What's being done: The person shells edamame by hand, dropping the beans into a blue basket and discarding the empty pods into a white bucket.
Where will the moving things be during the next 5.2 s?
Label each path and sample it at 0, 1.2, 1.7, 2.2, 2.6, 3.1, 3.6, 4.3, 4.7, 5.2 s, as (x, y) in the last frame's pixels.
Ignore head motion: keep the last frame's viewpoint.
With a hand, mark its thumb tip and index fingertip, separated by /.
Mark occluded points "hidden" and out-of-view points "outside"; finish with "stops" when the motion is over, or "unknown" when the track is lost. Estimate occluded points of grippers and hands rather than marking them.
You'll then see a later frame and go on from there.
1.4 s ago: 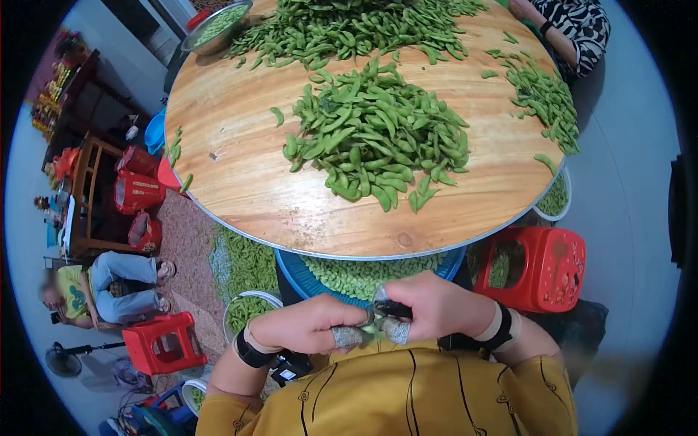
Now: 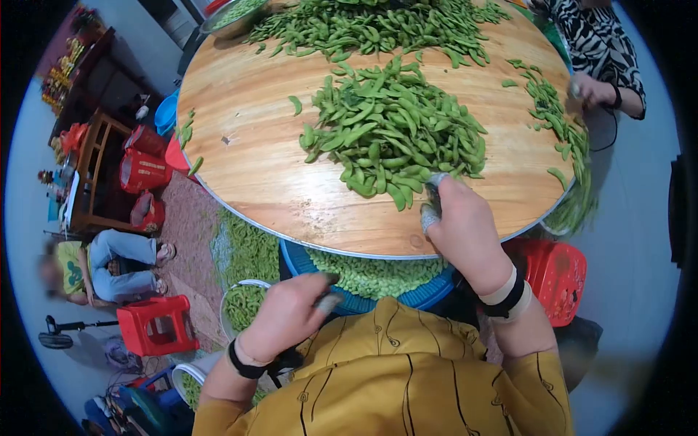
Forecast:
green edamame pod: (430, 198) (411, 267) (403, 258) (407, 273) (404, 271) (399, 272) (376, 295) (382, 293) hidden hidden
green edamame pod: (444, 204) (444, 204) (444, 204) (444, 204) (444, 204) (444, 204) (444, 204) (444, 204) (444, 204) (439, 258)
left hand: (336, 300)/(329, 286) (398, 275)/(404, 273) (383, 273)/(394, 265) (389, 269)/(399, 281) (393, 283)/(395, 289) (388, 291)/(381, 291) (359, 307)/(360, 317) (371, 306)/(372, 306) (279, 319)/(265, 315) (417, 248)/(417, 235)
right hand: (431, 207)/(433, 188) (426, 270)/(420, 254) (423, 277)/(406, 248) (416, 281)/(404, 266) (406, 287)/(404, 271) (410, 281)/(416, 268) (392, 299)/(394, 288) (392, 299)/(390, 283) (427, 252)/(433, 234) (451, 268)/(449, 250)

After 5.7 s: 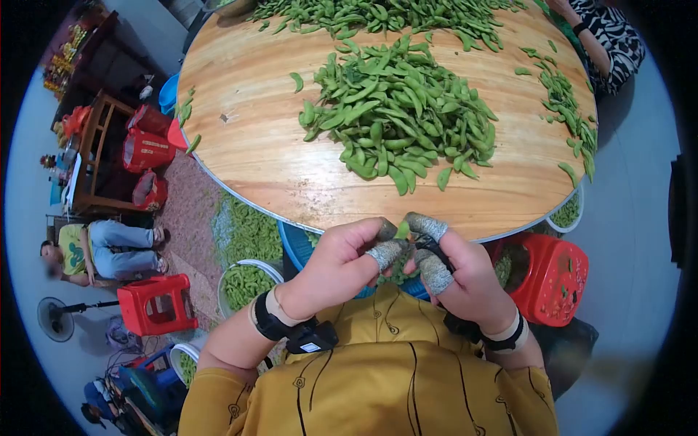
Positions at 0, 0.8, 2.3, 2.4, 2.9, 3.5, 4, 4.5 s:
green edamame pod: (402, 231) (397, 240) (398, 249) (402, 251) (398, 255) (400, 263) hidden hidden
green edamame pod: (444, 178) (444, 178) (444, 178) (444, 178) (444, 178) (444, 178) (444, 178) (423, 246)
left hand: (393, 249)/(402, 244) (373, 256)/(382, 240) (380, 267)/(391, 274) (386, 271)/(396, 277) (370, 272)/(392, 249) (369, 289)/(398, 235) (297, 290)/(306, 275) (378, 267)/(386, 239)
right hand: (423, 264)/(414, 221) (422, 272)/(396, 248) (418, 270)/(406, 252) (419, 269)/(418, 243) (418, 281)/(424, 265) (402, 287)/(403, 267) (423, 262)/(428, 244) (430, 259)/(428, 235)

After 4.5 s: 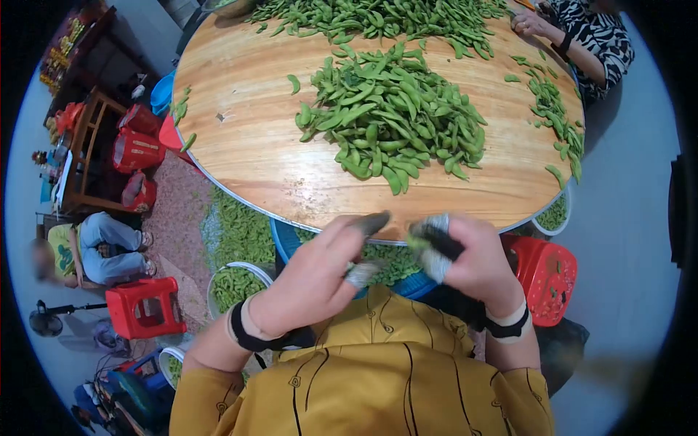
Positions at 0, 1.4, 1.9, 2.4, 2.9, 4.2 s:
green edamame pod: (418, 242) (396, 261) hidden hidden hidden hidden
green edamame pod: hidden hidden (462, 173) (406, 201) (407, 223) (392, 237)
left hand: (376, 261)/(383, 234) (385, 256)/(390, 263) (305, 294)/(295, 284) (409, 225)/(421, 226) (390, 242)/(403, 230) (383, 260)/(389, 262)
right hand: (425, 255)/(422, 232) (401, 276)/(402, 251) (456, 193)/(459, 179) (425, 236)/(429, 219) (427, 251)/(411, 213) (414, 251)/(411, 222)

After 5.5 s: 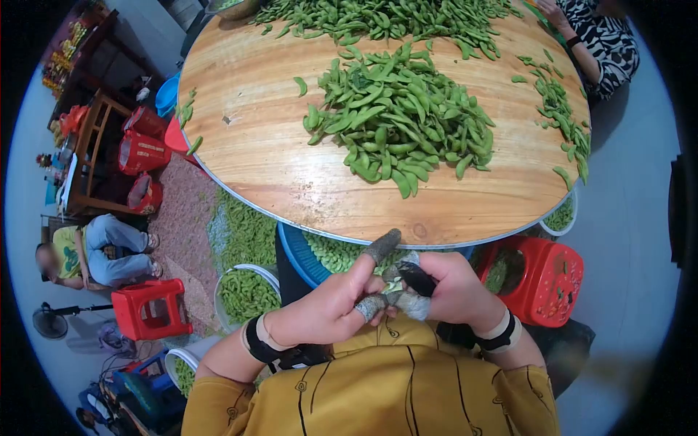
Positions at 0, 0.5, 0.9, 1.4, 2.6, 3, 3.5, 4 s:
green edamame pod: hidden (422, 175) (433, 220) (416, 219) hidden hidden hidden hidden
green edamame pod: hidden hidden hidden hidden hidden (418, 195) (412, 225) (419, 233)
left hand: (377, 308)/(392, 246) (301, 293)/(314, 271) (402, 237)/(421, 207) (401, 238)/(413, 229) (303, 294)/(292, 284) (371, 236)/(373, 215) (400, 241)/(412, 232) (408, 249)/(412, 238)
right hand: (392, 305)/(388, 279) (426, 195)/(430, 176) (436, 236)/(437, 210) (436, 246)/(424, 212) (415, 259)/(415, 244) (436, 214)/(437, 188) (434, 261)/(431, 217) (432, 262)/(414, 224)

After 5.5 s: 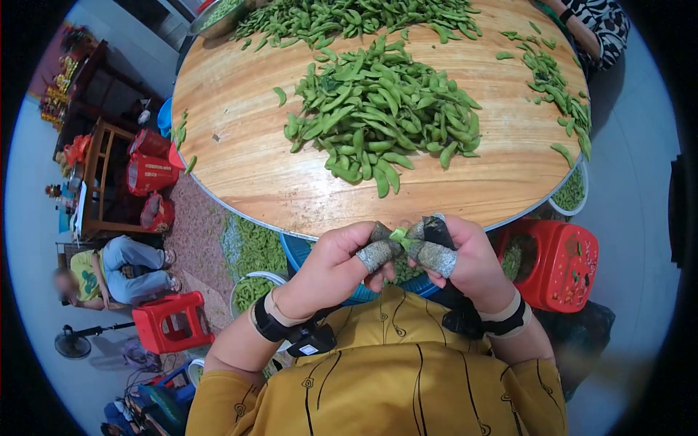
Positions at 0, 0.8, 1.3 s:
green edamame pod: (400, 238) (403, 271) hidden
left hand: (388, 251)/(395, 254) (381, 254)/(399, 268) (315, 304)/(308, 300)
right hand: (417, 248)/(407, 239) (409, 270)/(405, 253) (401, 282)/(408, 270)

